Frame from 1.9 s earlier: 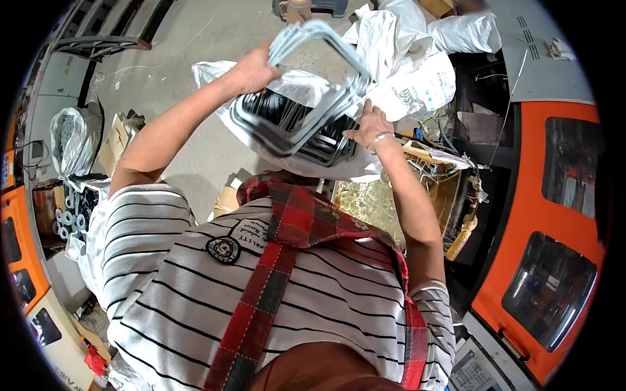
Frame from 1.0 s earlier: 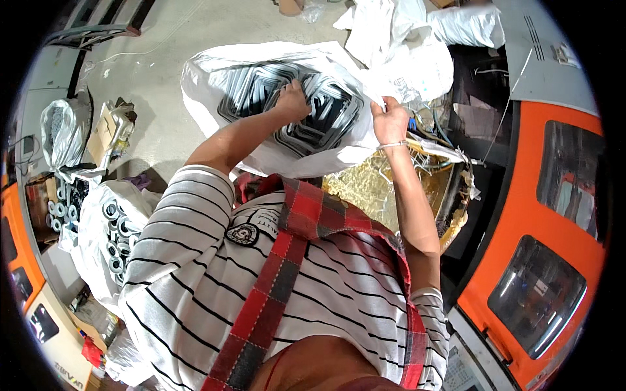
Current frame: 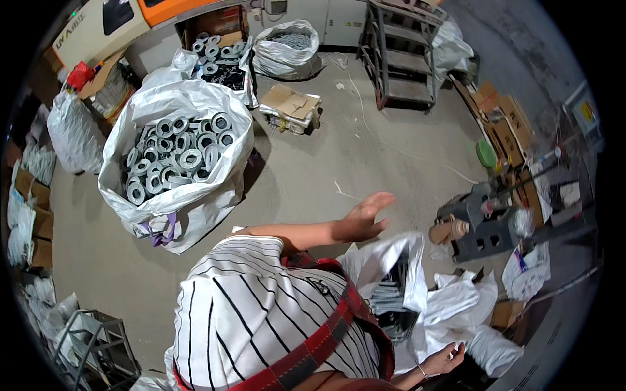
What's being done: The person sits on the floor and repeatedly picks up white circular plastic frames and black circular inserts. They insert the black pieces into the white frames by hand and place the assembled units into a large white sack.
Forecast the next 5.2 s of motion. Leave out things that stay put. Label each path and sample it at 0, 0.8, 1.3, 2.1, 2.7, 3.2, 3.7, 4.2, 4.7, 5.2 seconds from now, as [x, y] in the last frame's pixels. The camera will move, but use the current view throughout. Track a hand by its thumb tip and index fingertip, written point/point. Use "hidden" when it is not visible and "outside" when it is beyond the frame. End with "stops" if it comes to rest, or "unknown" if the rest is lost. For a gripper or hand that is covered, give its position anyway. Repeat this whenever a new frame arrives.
left hand: [385, 222]/[393, 199] [261, 131]/[256, 125] [274, 80]/[268, 77] [232, 72]/[228, 76] [226, 92]/[223, 99] [224, 90]/[226, 94] [210, 87]/[209, 93] [200, 81]/[199, 87] [215, 75]/[211, 76] [220, 75]/[214, 76]
right hand: [454, 346]/[463, 345] [372, 114]/[372, 109] [362, 75]/[362, 73] [288, 43]/[287, 42] [282, 43]/[283, 43] [279, 37]/[279, 38] [250, 39]/[250, 39] [236, 43]/[236, 43] [239, 72]/[237, 72] [239, 82]/[237, 83]

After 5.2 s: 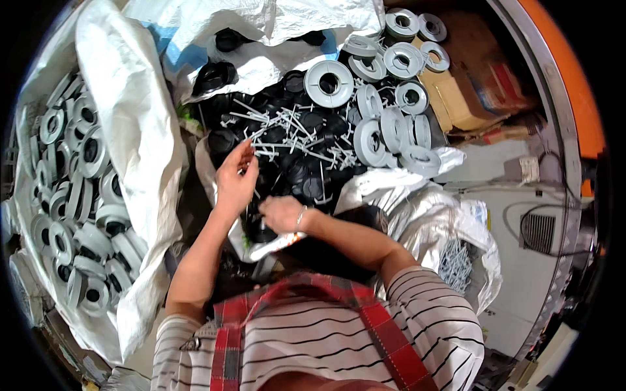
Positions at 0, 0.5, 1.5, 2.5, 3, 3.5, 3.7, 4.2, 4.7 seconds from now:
white circular plastic frame: hidden hidden hidden [329, 71] [279, 149] [283, 145] [280, 145] [276, 151] [276, 151]
white circular plastic frame: hidden hidden hidden hidden hidden hidden hidden [257, 128] [291, 109]
white circular plastic frame: [372, 143] [372, 143] [372, 141] [292, 155] [299, 166] stops
white circular plastic frame: [329, 84] [329, 84] [329, 84] [313, 94] [312, 103] [312, 103] [312, 103] [312, 103] hidden
white circular plastic frame: [403, 61] [403, 61] [403, 61] [403, 61] [408, 64] [353, 86] [303, 131] hidden hidden
white circular plastic frame: hidden hidden hidden hidden hidden [412, 54] [412, 54] [412, 69] [368, 69]
left hand: [254, 162]/[248, 140] [267, 181]/[260, 157] [290, 150]/[285, 127] [282, 149]/[281, 129] [271, 143]/[267, 130] [269, 137]/[262, 123] [254, 127]/[244, 116] [258, 137]/[252, 127] [271, 145]/[266, 133]
right hand: [267, 222]/[268, 215] [366, 203]/[374, 192] [353, 152]/[351, 151] [349, 89]/[347, 89] [384, 75]/[381, 69] [367, 119]/[360, 93] [385, 85]/[384, 75] [409, 84]/[402, 73] [377, 93]/[378, 58]

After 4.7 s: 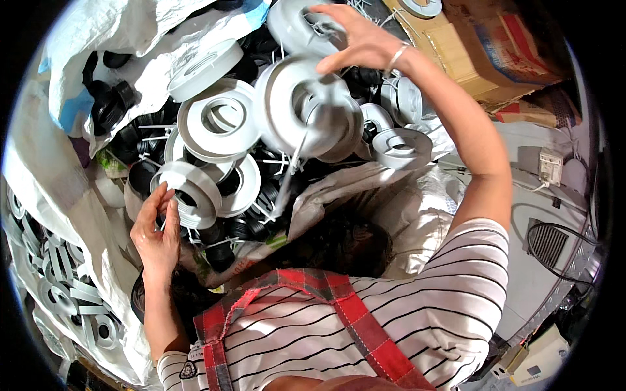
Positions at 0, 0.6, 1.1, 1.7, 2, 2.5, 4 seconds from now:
white circular plastic frame: [186, 195] [184, 195] [184, 195] [184, 195] [184, 195] [183, 196] [186, 230]
white circular plastic frame: [305, 27] [295, 54] [295, 54] [295, 54] [295, 54] [295, 54] hidden
left hand: [171, 202]/[163, 185] [183, 205]/[176, 183] [159, 204]/[148, 182] [116, 215]/[107, 196] [125, 212]/[115, 195] [147, 192]/[137, 174] [151, 256]/[166, 241]
right hand: [321, 67]/[321, 8] [380, 101]/[391, 95] [316, 114]/[336, 78] [394, 136]/[408, 121] [389, 124]/[414, 104] [354, 130]/[373, 98] [197, 218]/[203, 204]

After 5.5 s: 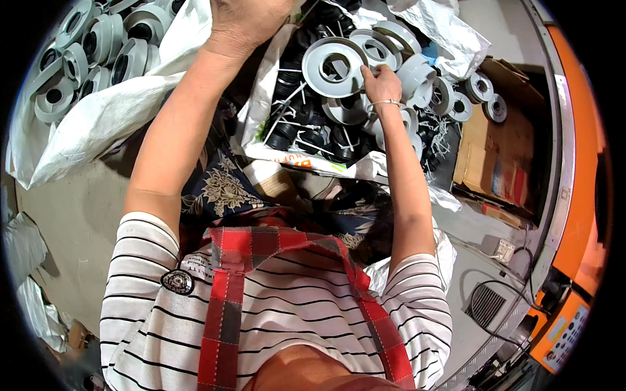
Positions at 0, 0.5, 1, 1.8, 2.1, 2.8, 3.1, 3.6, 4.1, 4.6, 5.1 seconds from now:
white circular plastic frame: [335, 66] [333, 36] [323, 32] [335, 81] hidden hidden hidden hidden hidden hidden hidden
white circular plastic frame: [375, 51] [375, 51] [375, 51] [375, 51] [369, 53] [312, 1] outside [330, 29] [337, 78] [335, 81] hidden
white circular plastic frame: [347, 106] [347, 106] [347, 106] [347, 106] [347, 106] [347, 106] [347, 106] [347, 106] [345, 102] [342, 99] [339, 95]
black circular insert: hidden hidden hidden hidden hidden hidden hidden [364, 75] [353, 82] [349, 89] hidden
left hand: outside [330, 15]/[330, 20] [339, 38]/[329, 43] [354, 64]/[354, 71] [342, 2]/outside [323, 12]/[320, 14] [326, 13]/[316, 13] [346, 43]/[339, 46] [353, 56]/[350, 67] [350, 63]/[350, 72] outside
right hand: [366, 70]/[375, 72] [358, 65]/[350, 71] [362, 80]/[367, 75] [345, 98]/[356, 72] [359, 76]/[371, 69] [340, 57]/[345, 49] [327, 86]/[330, 75] [376, 79]/[378, 74] [344, 101]/[364, 60] [345, 106]/[356, 67] [337, 119]/[348, 94]

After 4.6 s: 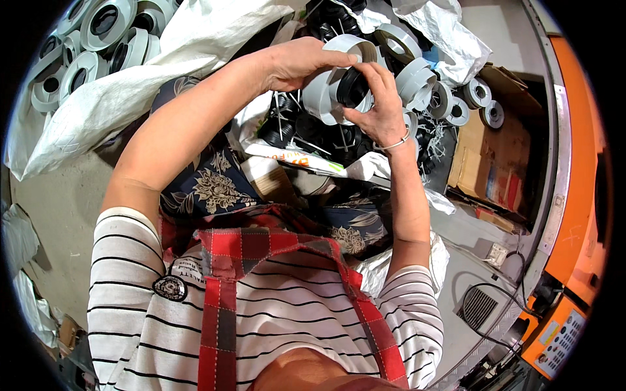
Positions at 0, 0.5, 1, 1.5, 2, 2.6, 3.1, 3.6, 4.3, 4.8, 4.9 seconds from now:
white circular plastic frame: [340, 94] [339, 93] [323, 25] [334, 76] [333, 85] hidden hidden hidden hidden hidden hidden
white circular plastic frame: [348, 57] [348, 57] [348, 57] hidden hidden [353, 62] [319, 43] [331, 29] [352, 82] [340, 82] [340, 82]
left hand: [356, 60]/[354, 70] outside [335, 33]/[328, 33] [348, 67]/[344, 72] [349, 67]/[348, 75] outside [337, 39]/[325, 46] [356, 56]/[339, 51] [363, 62]/[361, 70] [356, 65]/[351, 72] [358, 65]/[355, 72]
right hand: [347, 104]/[361, 65] [336, 117]/[347, 92] [327, 103]/[341, 76] [339, 100]/[365, 70] [339, 110]/[357, 73] [357, 70]/[367, 71] [338, 79]/[344, 61] [372, 92]/[373, 89] [373, 78]/[383, 73] [351, 108]/[364, 67] [350, 108]/[364, 68]

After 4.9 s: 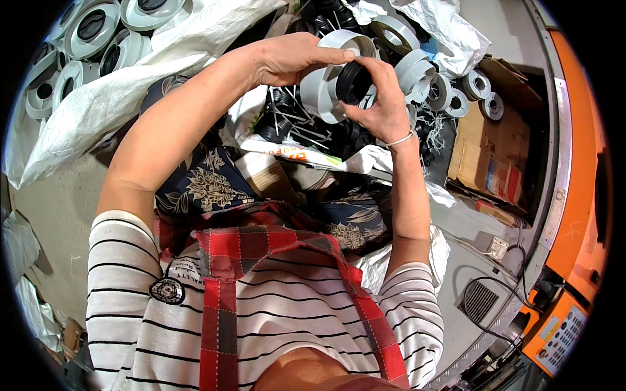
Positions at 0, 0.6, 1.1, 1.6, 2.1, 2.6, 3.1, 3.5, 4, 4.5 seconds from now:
white circular plastic frame: [335, 76] outside hidden hidden hidden hidden hidden hidden hidden hidden
white circular plastic frame: [372, 53] [372, 53] [374, 49] [300, 40] [325, 12] [333, 66] [335, 70] hidden hidden hidden
white circular plastic frame: hidden [340, 125] [340, 125] [340, 125] [340, 125] [340, 125] [340, 125] [340, 126] [325, 72] [310, 39]
black circular insert: hidden hidden hidden hidden [326, 84] [350, 75] [350, 79] hidden hidden hidden
left hand: [353, 58]/[350, 66] [354, 10]/outside [347, 17]/[330, 15] [327, 50]/[311, 53] [338, 31]/[320, 30] [350, 52]/[345, 62] [356, 60]/[354, 66] outside [342, 57]/[325, 56] [335, 33]/[320, 36]
right hand: [346, 103]/[360, 61] [372, 58]/[352, 74] [363, 65]/[371, 62] [322, 65]/[315, 63] [337, 78]/[338, 75] [339, 91]/[360, 62] [343, 94]/[355, 66] [352, 113]/[363, 86] [353, 69]/[361, 59] [330, 114]/[332, 112]

